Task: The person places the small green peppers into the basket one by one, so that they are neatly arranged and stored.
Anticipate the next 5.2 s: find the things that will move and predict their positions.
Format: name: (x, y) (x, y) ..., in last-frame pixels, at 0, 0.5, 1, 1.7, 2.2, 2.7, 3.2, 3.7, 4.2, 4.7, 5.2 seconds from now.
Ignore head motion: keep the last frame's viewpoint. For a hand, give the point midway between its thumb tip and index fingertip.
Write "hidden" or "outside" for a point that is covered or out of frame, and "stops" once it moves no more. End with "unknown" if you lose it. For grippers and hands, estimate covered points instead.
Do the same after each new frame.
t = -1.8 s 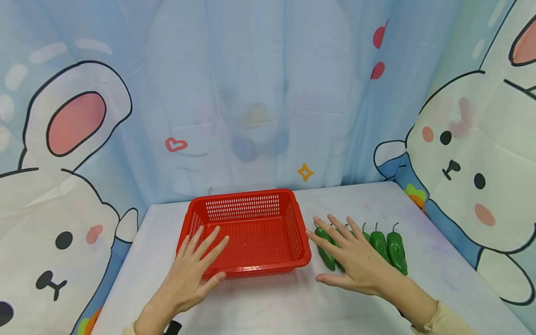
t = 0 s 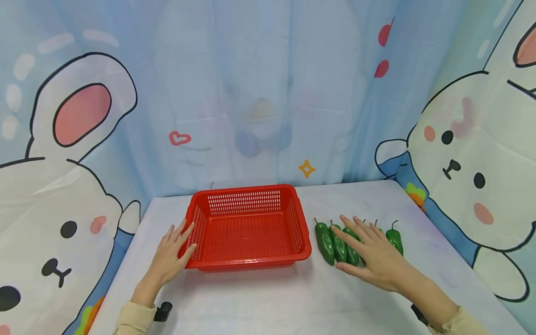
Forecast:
small green pepper: (394, 241) (394, 241) (394, 241) (394, 241) (388, 249) (387, 249) (385, 246) (383, 244) (383, 238) (369, 232) (338, 224)
right hand: (346, 243) (370, 226) (402, 214) (412, 225) (407, 235) (409, 240) (407, 238) (405, 232) (408, 225) (392, 217) (364, 207)

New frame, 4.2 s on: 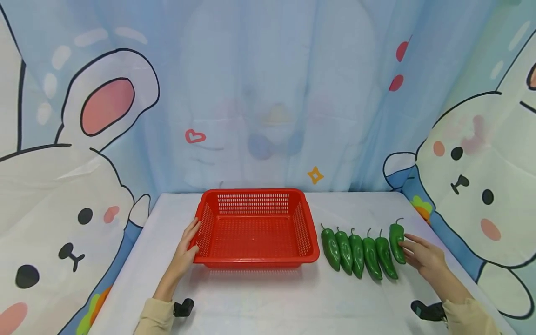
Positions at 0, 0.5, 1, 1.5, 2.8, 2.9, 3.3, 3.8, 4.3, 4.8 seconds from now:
small green pepper: (397, 242) (384, 234) (356, 224) (322, 217) (242, 228) (236, 228) (216, 234) (208, 237) (211, 238) (213, 239)
right hand: (414, 235) (399, 227) (371, 215) (342, 208) (264, 216) (259, 217) (239, 222) (231, 226) (234, 229) (235, 229)

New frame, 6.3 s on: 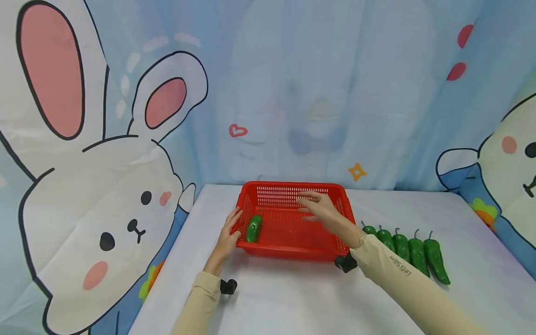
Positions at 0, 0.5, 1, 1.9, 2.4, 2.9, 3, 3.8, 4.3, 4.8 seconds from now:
right hand: (312, 196) (349, 196) (392, 203) (443, 222) (454, 231) (458, 235) (458, 237) (449, 244) (447, 244) (449, 239)

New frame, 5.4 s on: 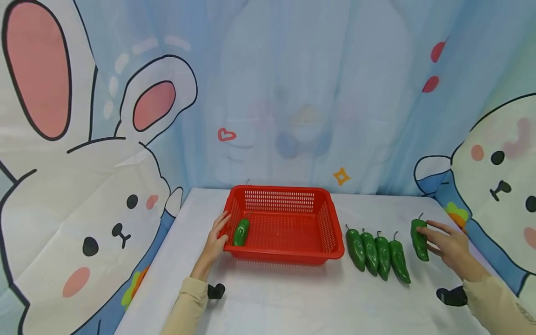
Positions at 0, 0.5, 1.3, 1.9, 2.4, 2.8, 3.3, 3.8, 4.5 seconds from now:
small green pepper: (420, 239) (418, 234) (382, 222) (340, 214) (313, 212) (284, 219) (258, 231) (249, 231) (251, 231)
right hand: (430, 223) (429, 216) (396, 207) (354, 198) (328, 196) (299, 202) (274, 215) (268, 220) (282, 210)

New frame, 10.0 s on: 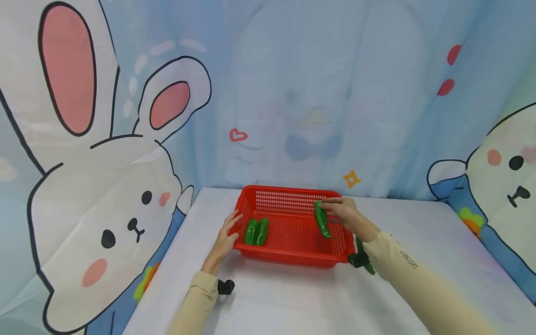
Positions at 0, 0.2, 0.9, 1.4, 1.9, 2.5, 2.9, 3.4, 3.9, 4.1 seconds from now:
small green pepper: (321, 219) (303, 224) (268, 231) (269, 233) (272, 235) stops
right hand: (334, 202) (316, 207) (283, 214) (286, 215) (288, 219) (288, 220) (290, 216) (295, 202) (309, 197) (321, 196)

